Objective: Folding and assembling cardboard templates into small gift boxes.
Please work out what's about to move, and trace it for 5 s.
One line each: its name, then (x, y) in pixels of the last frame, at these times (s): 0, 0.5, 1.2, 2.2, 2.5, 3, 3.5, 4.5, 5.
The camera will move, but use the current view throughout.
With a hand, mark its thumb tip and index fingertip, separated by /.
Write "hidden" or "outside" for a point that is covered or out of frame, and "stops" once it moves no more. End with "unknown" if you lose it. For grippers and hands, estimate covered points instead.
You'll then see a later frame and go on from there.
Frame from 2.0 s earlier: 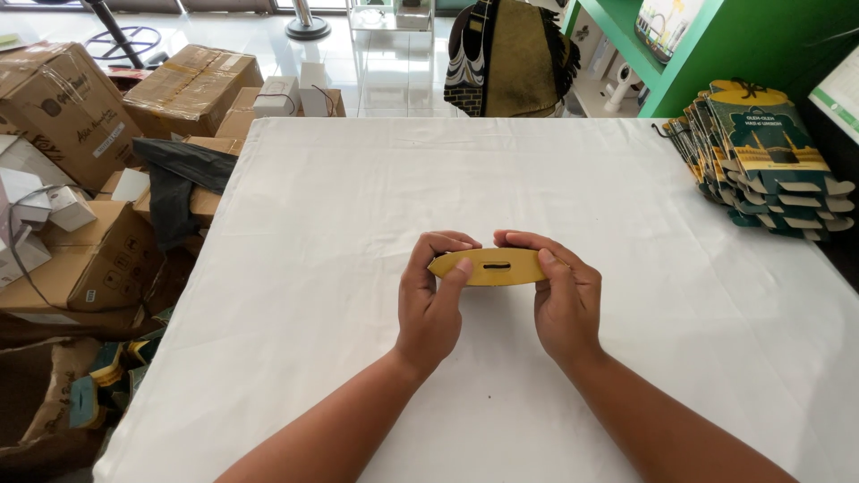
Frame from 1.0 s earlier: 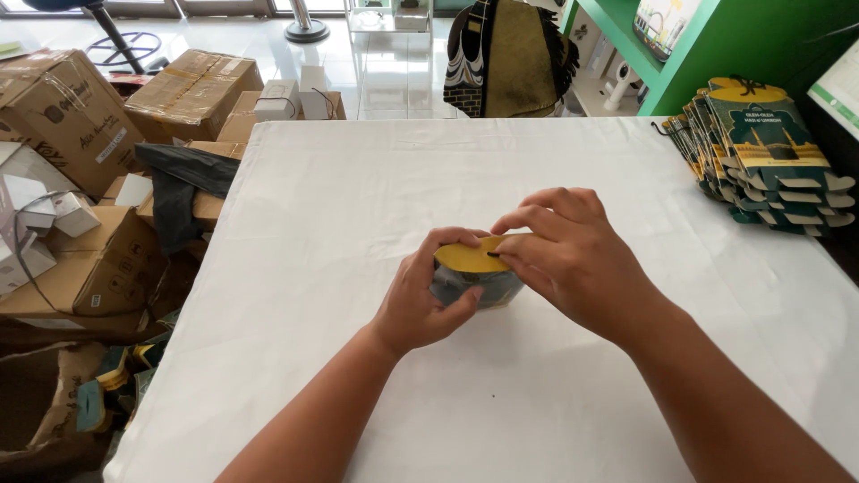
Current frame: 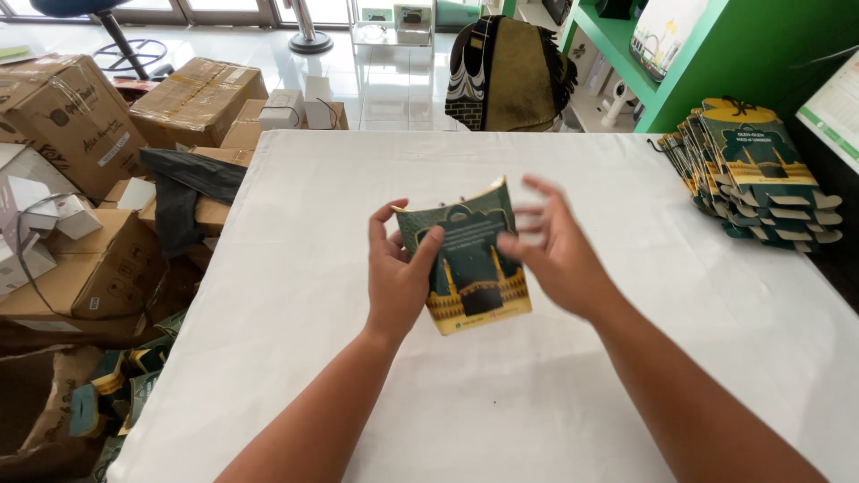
green and gold cardboard gift box: (466, 262) (489, 237) (446, 229) (92, 354) hidden hidden hidden hidden hidden
green and gold cardboard gift box: (760, 153) (760, 153) (760, 153) (760, 153) (760, 153) (760, 153) (754, 146) (645, 83) (460, 229)
left hand: (440, 237)/(410, 208) (446, 233)/(405, 222) (426, 227)/(432, 230) (40, 354)/outside (157, 261)/(142, 248) (478, 264)/(473, 240) (482, 277)/(477, 260) (486, 256)/(470, 232) (451, 221)/(454, 227)
right hand: (502, 240)/(528, 182) (504, 273)/(557, 226) (475, 336)/(478, 281) (518, 279)/(513, 243) (485, 295)/(478, 261) (528, 235)/(532, 218) (720, 156)/(746, 144) (677, 118)/(672, 114) (530, 222)/(510, 224)

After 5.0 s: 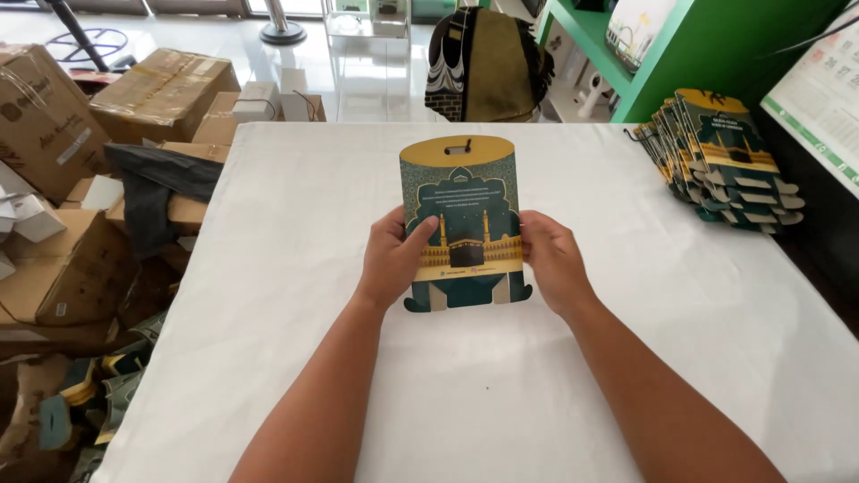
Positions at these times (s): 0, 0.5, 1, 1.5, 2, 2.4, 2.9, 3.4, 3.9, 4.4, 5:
green and gold cardboard gift box: (463, 225) (491, 228) (487, 223) (486, 256) (485, 254) (487, 254) (491, 263) (499, 262) (496, 267) (492, 266) (508, 249)
left hand: (446, 217)/(448, 222) (414, 232)/(415, 190) (422, 248)/(428, 232) (479, 269)/(448, 212) (492, 277)/(445, 218) (498, 287)/(442, 211) (454, 252)/(454, 246) (470, 260)/(470, 254) (457, 257)/(464, 254) (436, 246)/(444, 243) (499, 299)/(500, 270)
right hand: (522, 216)/(502, 219) (515, 235)/(511, 223) (521, 236)/(506, 215) (486, 283)/(491, 213) (490, 271)/(560, 182) (503, 256)/(499, 225) (495, 260)/(509, 238) (513, 259)/(487, 247) (510, 260)/(508, 255) (526, 255)/(532, 255) (509, 288)/(531, 254)

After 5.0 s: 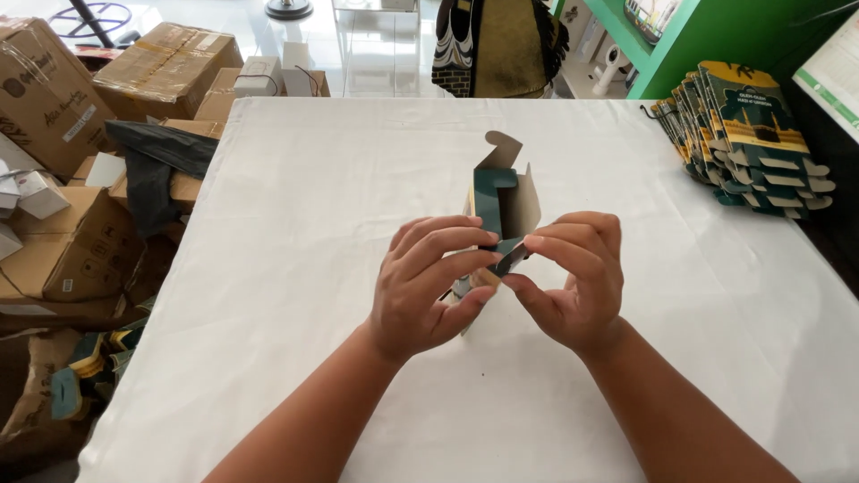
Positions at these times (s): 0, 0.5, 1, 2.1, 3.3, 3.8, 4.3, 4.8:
green and gold cardboard gift box: (497, 236) (491, 241) (493, 239) (491, 237) (494, 224) (483, 221) (477, 223) (474, 222)
left hand: (495, 288)/(498, 257) (482, 263)/(481, 245) (478, 263)/(475, 233) (482, 261)/(484, 252) (485, 275)/(472, 248) (493, 283)/(499, 248) (495, 278)/(503, 247) (477, 271)/(477, 252)
right hand: (508, 276)/(533, 240) (506, 263)/(509, 247) (512, 261)/(503, 248) (501, 258)/(494, 253) (517, 228)/(521, 199) (500, 274)/(500, 253) (520, 261)/(513, 259) (503, 258)/(506, 253)

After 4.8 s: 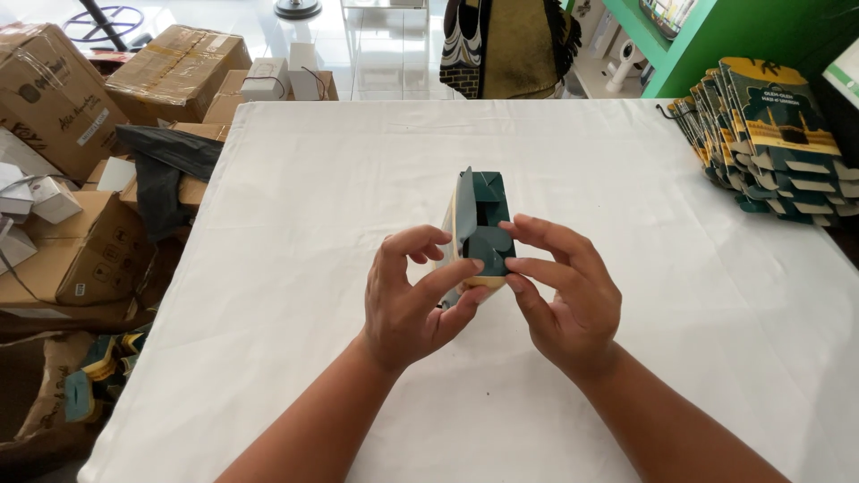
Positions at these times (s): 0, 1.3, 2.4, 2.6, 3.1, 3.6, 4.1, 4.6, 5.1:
green and gold cardboard gift box: (476, 235) (492, 234) (505, 240) (507, 241) (482, 237) (481, 247) (472, 255) (465, 249) (467, 249)
left hand: (480, 285)/(479, 266) (462, 262)/(466, 252) (485, 277)/(484, 255) (487, 276)/(485, 254) (460, 258)/(472, 238) (485, 267)/(487, 259) (487, 275)/(480, 258) (481, 265)/(475, 262) (487, 264)/(479, 250)
right hand: (507, 273)/(509, 268) (516, 266)/(529, 235) (509, 259)/(523, 268) (510, 259)/(521, 270) (535, 247)/(520, 214) (510, 254)/(524, 227) (497, 264)/(500, 234) (498, 278)/(500, 252) (500, 271)/(500, 250)

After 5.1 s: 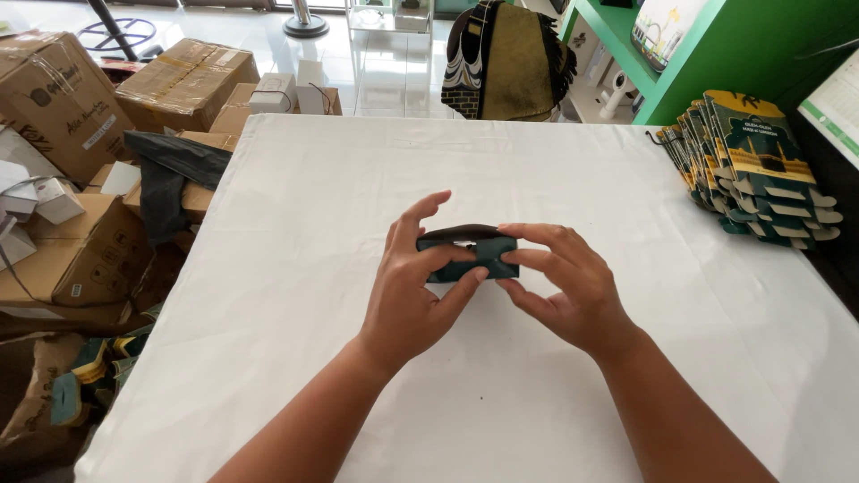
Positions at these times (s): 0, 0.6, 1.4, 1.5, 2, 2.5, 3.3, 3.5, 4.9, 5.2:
green and gold cardboard gift box: (467, 256) (472, 242) (483, 240) (482, 243) (492, 267) (505, 280) (496, 271) (498, 270) (483, 257) (499, 252)
left hand: (486, 270)/(478, 257) (454, 251)/(445, 219) (510, 333)/(450, 196) (504, 318)/(463, 213) (495, 329)/(481, 275) (497, 356)/(511, 312) (500, 332)/(503, 288) (500, 332)/(501, 289) (510, 320)/(484, 271) (491, 286)/(448, 209)
right hand: (498, 279)/(499, 258) (516, 257)/(520, 226) (481, 294)/(505, 246) (478, 303)/(503, 250) (514, 298)/(523, 205) (555, 258)/(548, 252) (510, 282)/(527, 256) (514, 269)/(539, 253) (472, 311)/(512, 225) (505, 282)/(546, 196)

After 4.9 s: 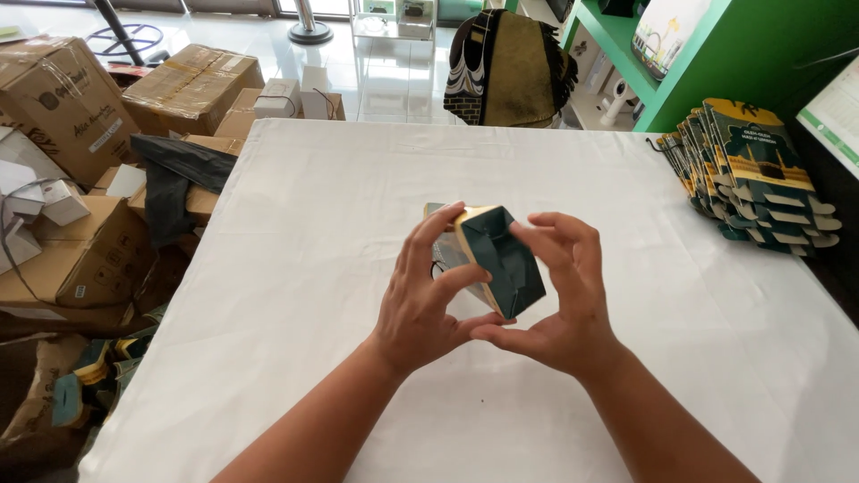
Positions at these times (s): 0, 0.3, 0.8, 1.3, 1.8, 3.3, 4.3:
green and gold cardboard gift box: (486, 260) (501, 255) (490, 253) (488, 257) (484, 223) (480, 261) (482, 260)
left hand: (512, 323)/(487, 274) (494, 289)/(452, 212) (472, 279)/(450, 223) (472, 280)/(468, 246) (455, 257)/(432, 206) (492, 306)/(438, 222) (479, 300)/(452, 232)
right hand: (475, 314)/(515, 229) (507, 285)/(548, 201) (513, 281)/(557, 202) (513, 280)/(515, 253) (506, 301)/(523, 279) (524, 255)/(528, 204) (519, 194)/(505, 204)

